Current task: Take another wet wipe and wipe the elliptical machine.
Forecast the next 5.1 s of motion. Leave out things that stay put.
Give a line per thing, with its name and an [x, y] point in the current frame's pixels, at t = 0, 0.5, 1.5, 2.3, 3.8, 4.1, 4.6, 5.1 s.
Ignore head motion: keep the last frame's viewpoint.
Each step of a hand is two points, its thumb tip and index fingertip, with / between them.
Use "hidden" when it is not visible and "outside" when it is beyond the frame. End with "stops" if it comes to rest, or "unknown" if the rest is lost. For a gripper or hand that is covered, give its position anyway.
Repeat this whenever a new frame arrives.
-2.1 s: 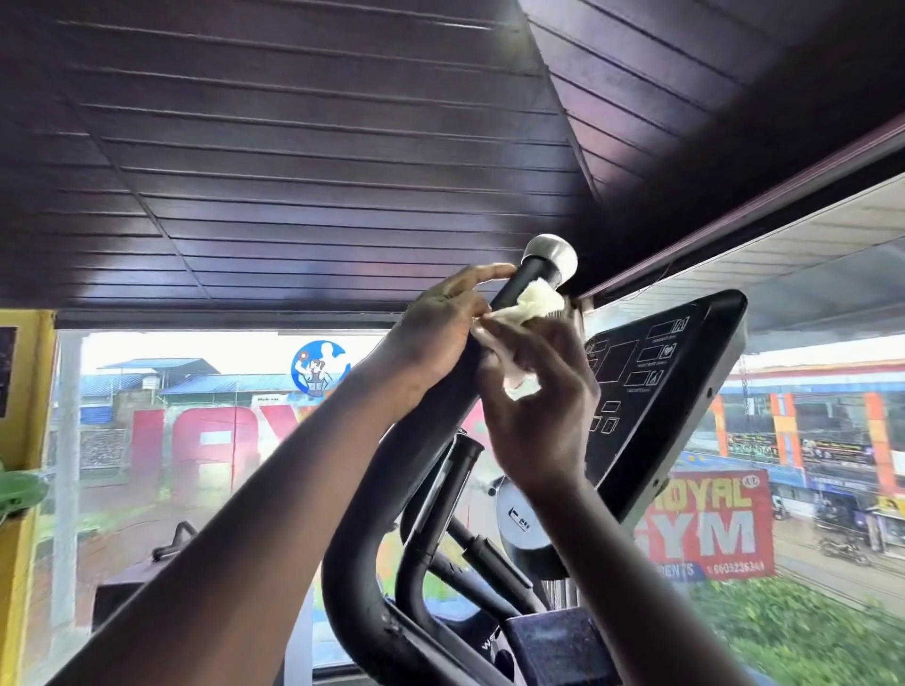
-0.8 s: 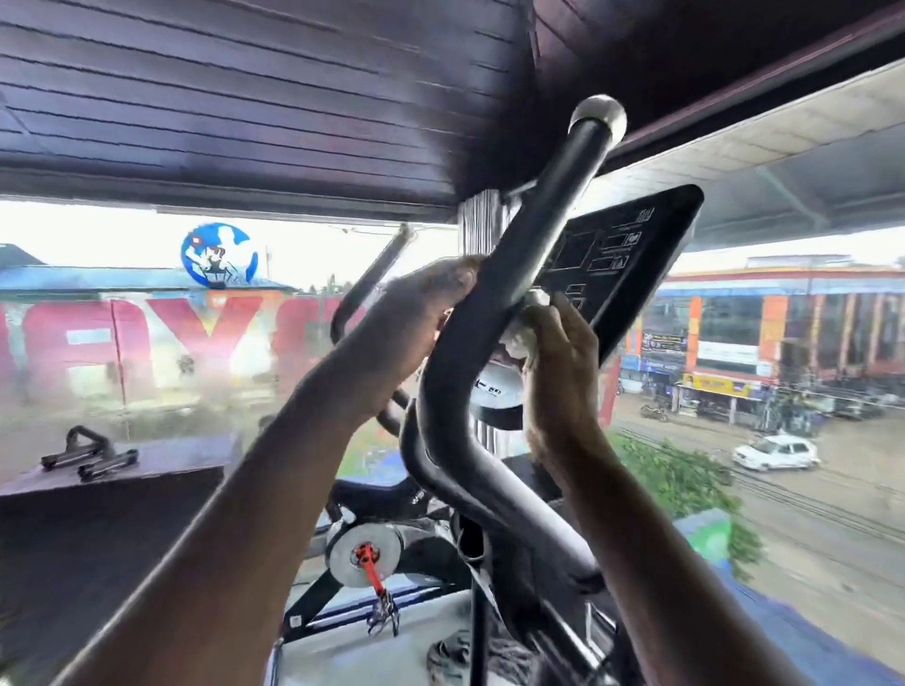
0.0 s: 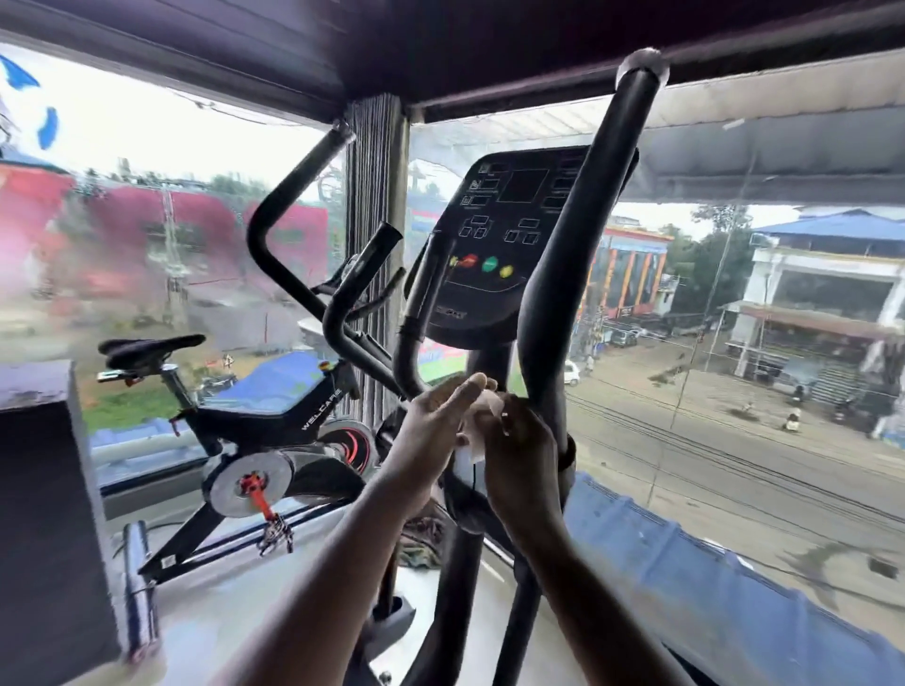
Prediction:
white wet wipe: [484, 410] [414, 353] [411, 288] [436, 241] [393, 373] [431, 373] [436, 391] [448, 406]
left hand: [491, 380]/[503, 387] [408, 343]/[411, 347] [390, 278]/[419, 288] [384, 272]/[407, 277] [398, 320]/[426, 339] [402, 325]/[427, 336] [402, 351]/[426, 369] [414, 381]/[433, 395]
right hand: [481, 408]/[470, 401] [400, 366]/[406, 338] [402, 296]/[410, 291] [442, 235]/[427, 259] [384, 384]/[396, 364] [423, 368]/[427, 362] [436, 384]/[426, 392] [439, 391]/[437, 389]

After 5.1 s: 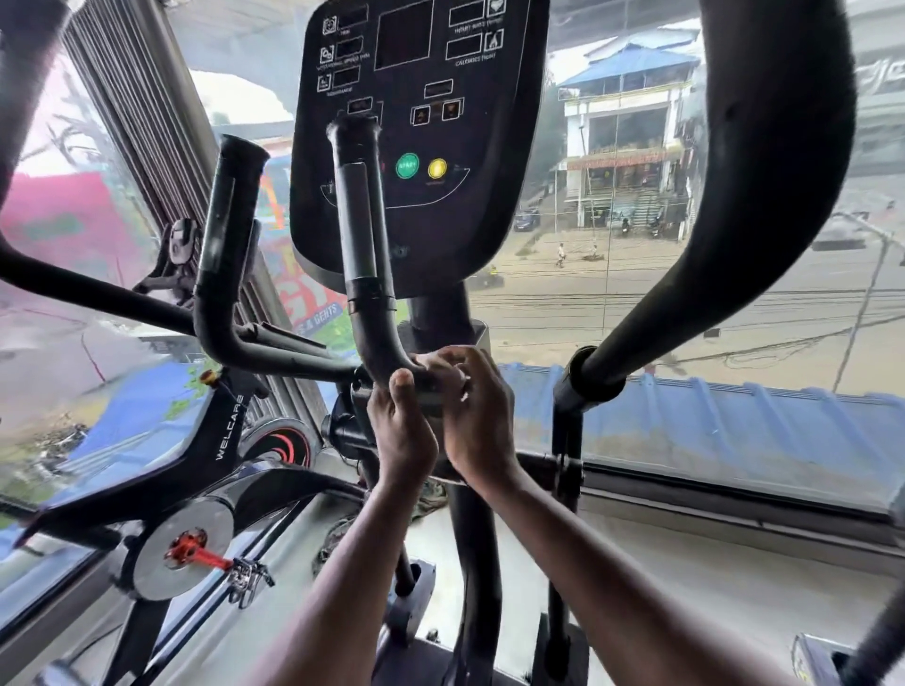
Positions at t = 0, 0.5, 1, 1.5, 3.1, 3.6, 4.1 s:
white wet wipe: [461, 382] hidden hidden hidden hidden hidden [331, 186]
left hand: [404, 369]/[434, 374] [460, 380]/[463, 372] [473, 383]/[473, 364] [480, 383]/[477, 377] [392, 385]/[427, 360] unknown
right hand: [442, 366]/[434, 364] [491, 380]/[474, 374] [483, 371]/[466, 372] [495, 390]/[482, 386] [436, 358]/[415, 356] unknown

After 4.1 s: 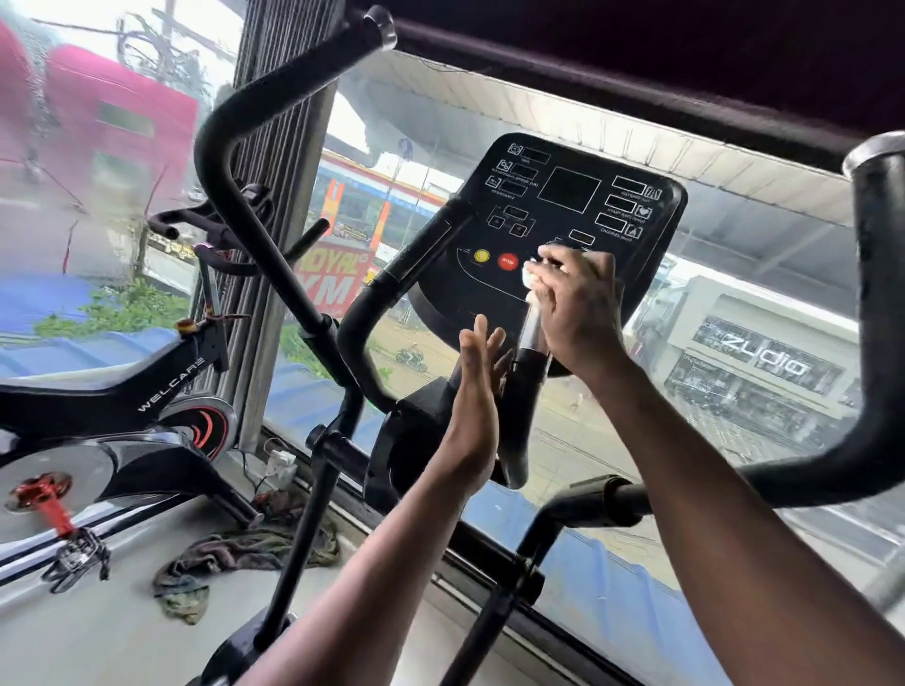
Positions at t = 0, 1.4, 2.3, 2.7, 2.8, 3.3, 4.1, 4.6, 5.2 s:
white wet wipe: [534, 277] [502, 460] [505, 486] [495, 504] [493, 479] [514, 481] [541, 441] [569, 402] [418, 274]
left hand: [479, 330]/[481, 313] [498, 459]/[508, 443] [510, 492]/[514, 478] [495, 478]/[503, 472] [495, 467]/[499, 451] [511, 467]/[521, 442] [525, 407]/[517, 380] [549, 393]/[530, 377] [439, 296]/[459, 298]
right hand: [532, 285]/[521, 272] [531, 399]/[474, 429] [522, 461]/[521, 472] [502, 485]/[508, 492] [503, 493]/[509, 489] [521, 490]/[528, 478] [532, 424]/[516, 409] [594, 403]/[581, 385] [426, 298]/[413, 276]

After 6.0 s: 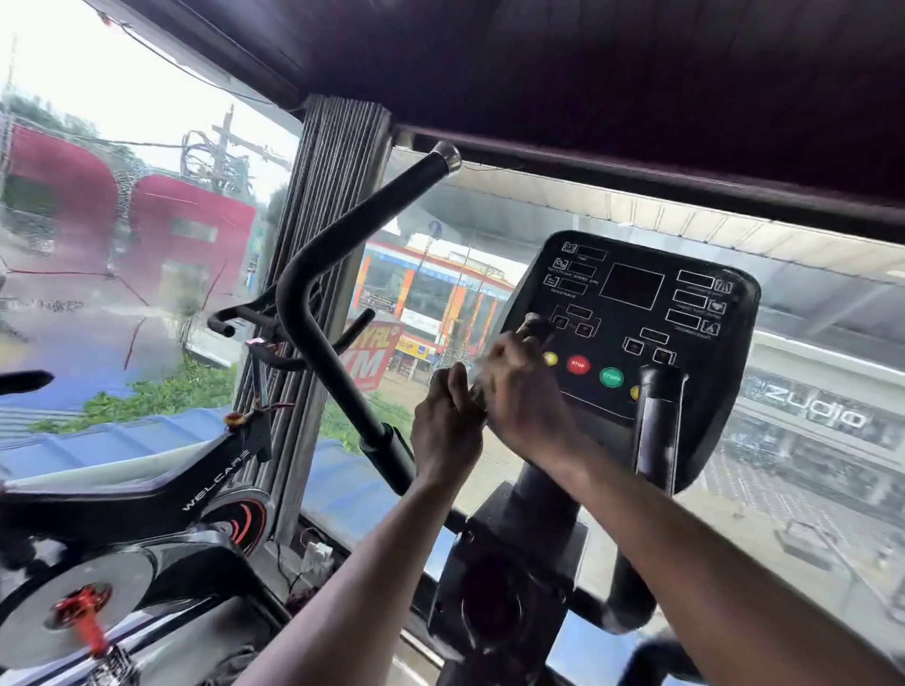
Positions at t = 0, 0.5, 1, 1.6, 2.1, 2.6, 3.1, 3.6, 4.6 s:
white wet wipe: [478, 373] [489, 367] [555, 341] [481, 378] [496, 361] [457, 398] [436, 436] [450, 443] [544, 363]
left hand: [460, 373]/[463, 372] [477, 372]/[482, 404] [478, 369]/[482, 390] [462, 384]/[463, 389] [494, 370]/[477, 364] [449, 400]/[471, 379] [431, 422]/[448, 432] [436, 435]/[442, 412] [493, 362]/[489, 416]
right hand: [491, 374]/[476, 377] [506, 346]/[500, 349] [551, 338]/[519, 335] [488, 379]/[483, 355] [510, 370]/[490, 345] [507, 373]/[495, 347] [505, 378]/[493, 352] [505, 380]/[495, 356] [535, 363]/[538, 352]

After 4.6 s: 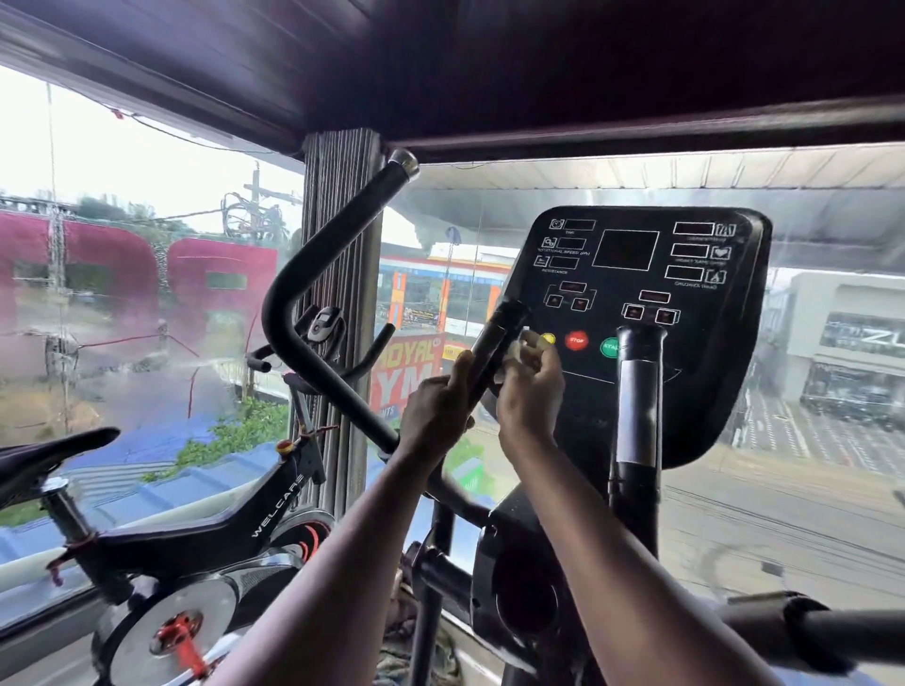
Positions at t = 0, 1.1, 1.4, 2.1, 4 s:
white wet wipe: [520, 344] [537, 315] [511, 363] [465, 481] [442, 506]
left hand: [466, 351]/[476, 406] [459, 352]/[465, 383] [455, 363]/[471, 396] [446, 417]/[452, 437] [457, 432]/[447, 441]
right hand: [511, 345]/[513, 334] [527, 330]/[502, 329] [502, 374]/[491, 375] [457, 471]/[450, 465] [445, 501]/[457, 463]

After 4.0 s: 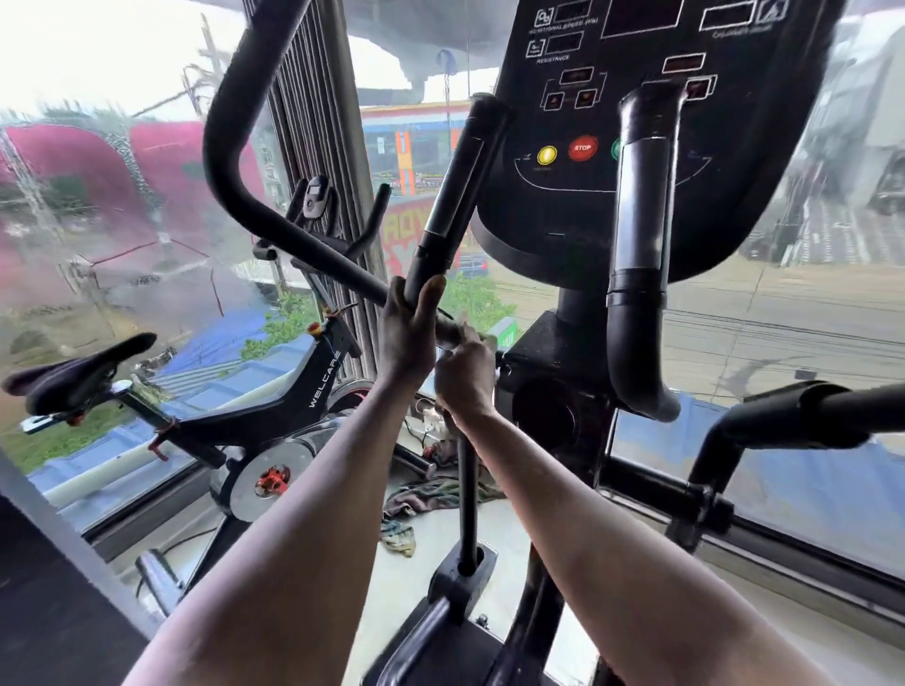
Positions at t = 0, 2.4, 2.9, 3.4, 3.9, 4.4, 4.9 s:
white wet wipe: [450, 354] hidden hidden hidden hidden hidden outside

